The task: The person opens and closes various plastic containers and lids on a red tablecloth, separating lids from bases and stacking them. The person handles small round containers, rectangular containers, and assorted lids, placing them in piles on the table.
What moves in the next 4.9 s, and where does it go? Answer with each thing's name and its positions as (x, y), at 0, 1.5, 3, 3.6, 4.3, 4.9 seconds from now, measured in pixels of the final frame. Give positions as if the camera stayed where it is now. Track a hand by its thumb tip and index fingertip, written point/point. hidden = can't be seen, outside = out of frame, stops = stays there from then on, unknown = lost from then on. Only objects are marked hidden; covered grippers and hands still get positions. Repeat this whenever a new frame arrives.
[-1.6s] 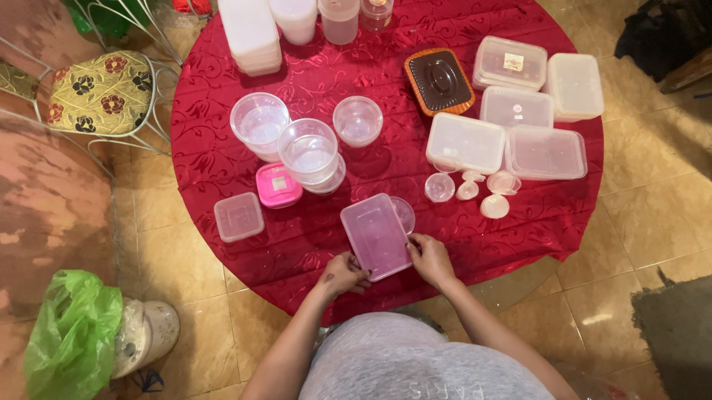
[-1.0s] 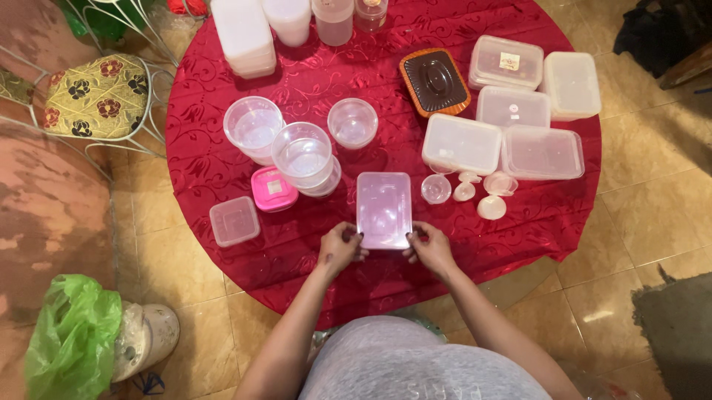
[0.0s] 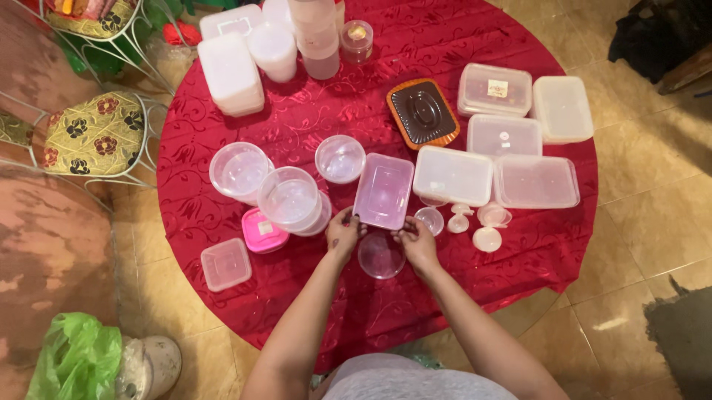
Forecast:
clear round plastic tub: (289, 198) (289, 198) (306, 239) (319, 250) (376, 264) (376, 295)
clear round plastic lid: (287, 194) (287, 194) (304, 238) (318, 249) (382, 263) (386, 291)
clear round lidded tub: (301, 210) (301, 210) (310, 248) (314, 260) stops
clear round plastic container: (309, 219) (309, 219) (316, 252) (318, 257) (322, 263) (322, 263)
left hand: (356, 216)/(355, 207) (322, 247)/(312, 240) (264, 258)/(257, 244) (298, 256)/(290, 246) (351, 277)/(344, 262) (362, 293)/(358, 262)
right hand: (401, 230)/(403, 216) (327, 215)/(327, 200) (339, 256)/(343, 242) (372, 259)/(365, 260) (409, 268)/(404, 259) (403, 300)/(407, 272)

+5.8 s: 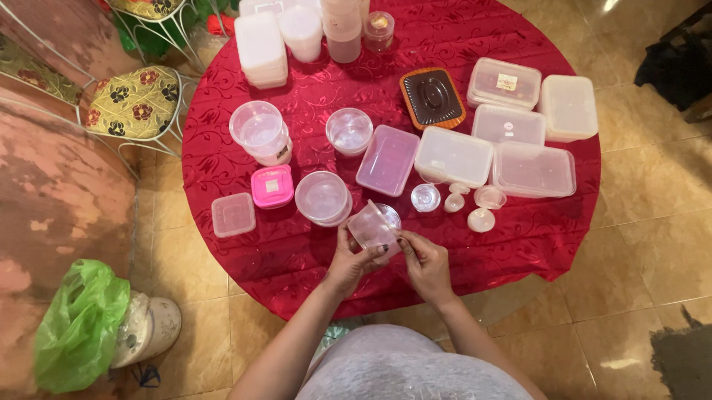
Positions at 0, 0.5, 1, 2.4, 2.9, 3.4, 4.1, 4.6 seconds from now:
left hand: (381, 250)/(357, 218) (384, 249)/(360, 207) (389, 258)/(362, 208) (392, 256)/(367, 212) (393, 257)/(365, 215) (368, 232)/(364, 217) (388, 253)/(369, 218) (387, 253)/(368, 220)

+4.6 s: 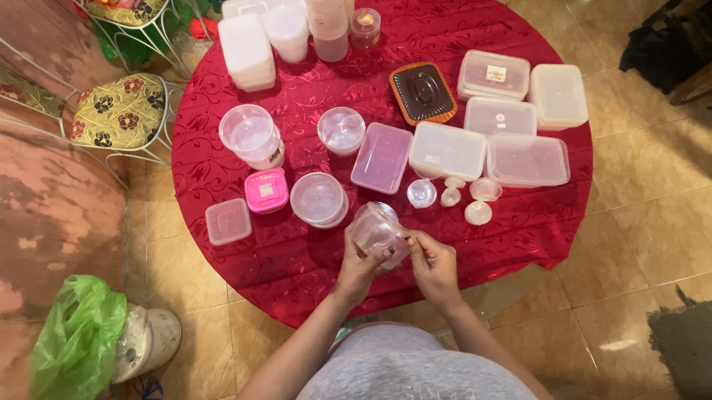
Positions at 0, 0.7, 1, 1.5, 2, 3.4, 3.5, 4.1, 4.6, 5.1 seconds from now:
left hand: (387, 251)/(366, 219) (388, 252)/(368, 219) (389, 253)/(370, 220) (395, 255)/(369, 215) (397, 259)/(369, 218) (395, 253)/(374, 217) (395, 254)/(375, 219) (399, 254)/(372, 209) (407, 260)/(374, 213) (407, 266)/(376, 208)

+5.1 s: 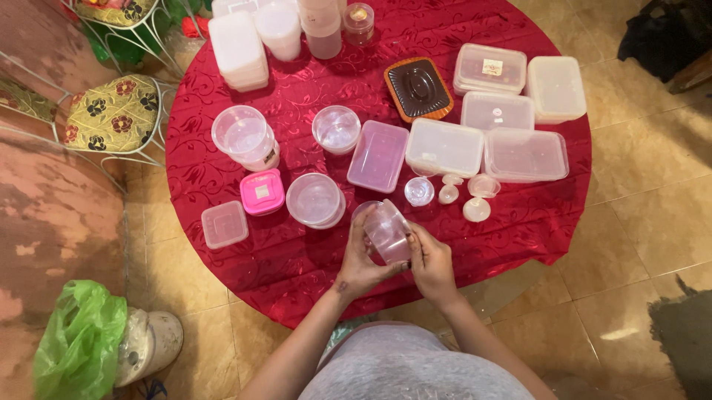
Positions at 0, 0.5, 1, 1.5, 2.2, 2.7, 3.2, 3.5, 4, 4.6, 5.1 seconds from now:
clear round plastic tub: (387, 232) (384, 235) (384, 233) (387, 236) (388, 237) (386, 234) (384, 238) (381, 237) (384, 244) stops
clear round plastic lid: (399, 226) (396, 228) (396, 226) (400, 229) (401, 229) (398, 228) (397, 231) (392, 229) (395, 236) (400, 242) (399, 242)
left hand: (404, 266)/(372, 207) (398, 256)/(372, 214) (402, 261)/(375, 209) (406, 262)/(376, 212) (408, 270)/(373, 210) (398, 256)/(372, 215) (390, 256)/(374, 215) (378, 243)/(374, 218) (378, 245)/(377, 220) (360, 233)/(394, 242) (387, 266)/(376, 214)
right hand: (409, 234)/(404, 221) (410, 236)/(402, 226) (408, 235)/(402, 222) (412, 233)/(404, 229) (409, 233)/(406, 223) (412, 235)/(407, 228) (409, 237)/(403, 228) (402, 244)/(398, 224) (409, 239)/(401, 231) (391, 268)/(395, 218) (393, 276)/(401, 209)

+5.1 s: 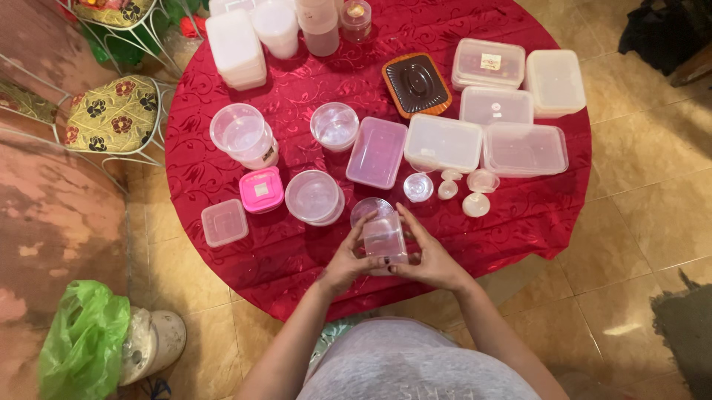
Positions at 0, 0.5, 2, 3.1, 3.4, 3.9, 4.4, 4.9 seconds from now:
clear round plastic tub: (383, 241) (382, 244) (378, 244) (372, 228) (373, 222) (376, 230) (375, 233) (374, 236)
clear round plastic lid: (398, 238) (398, 241) (394, 243) (387, 222) (390, 217) (392, 227) (392, 234) (417, 214)
left hand: (386, 262)/(375, 210) (380, 269)/(381, 215) (371, 265)/(379, 217) (371, 247)/(364, 205) (385, 247)/(369, 203) (382, 249)/(373, 211) (377, 251)/(370, 215) (357, 249)/(352, 220)
right hand: (393, 271)/(400, 205) (396, 277)/(391, 207) (394, 278)/(392, 212) (397, 239)/(395, 232) (397, 249)/(395, 234) (391, 255)/(391, 237) (400, 258)/(396, 237) (433, 225)/(430, 212)

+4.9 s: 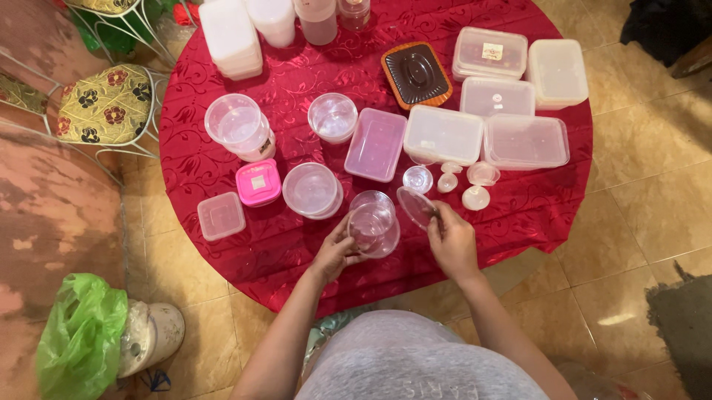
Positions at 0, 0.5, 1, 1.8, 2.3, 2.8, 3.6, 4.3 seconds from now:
clear round plastic tub: (373, 230) (365, 237) (368, 236) (363, 246) stops
clear round plastic lid: (417, 209) (416, 223) (399, 228) (400, 216) (397, 219) (404, 223) stops
clear round lidded tub: (310, 189) (310, 189) (310, 189) (310, 188) (328, 188) (383, 200) (372, 216) (374, 217)
left hand: (355, 243)/(349, 213) (345, 250)/(343, 230) (384, 232)/(376, 217) (308, 208)/(276, 203) (318, 208)/(302, 193) (354, 214)/(350, 193) (371, 228)/(359, 202) (384, 239)/(360, 195)
right hand: (432, 219)/(429, 205) (432, 221)/(432, 211) (414, 229)/(415, 218) (408, 231)/(402, 220) (408, 239)/(406, 223) (405, 215)/(409, 192) (396, 227)/(394, 210) (399, 227)/(395, 209)

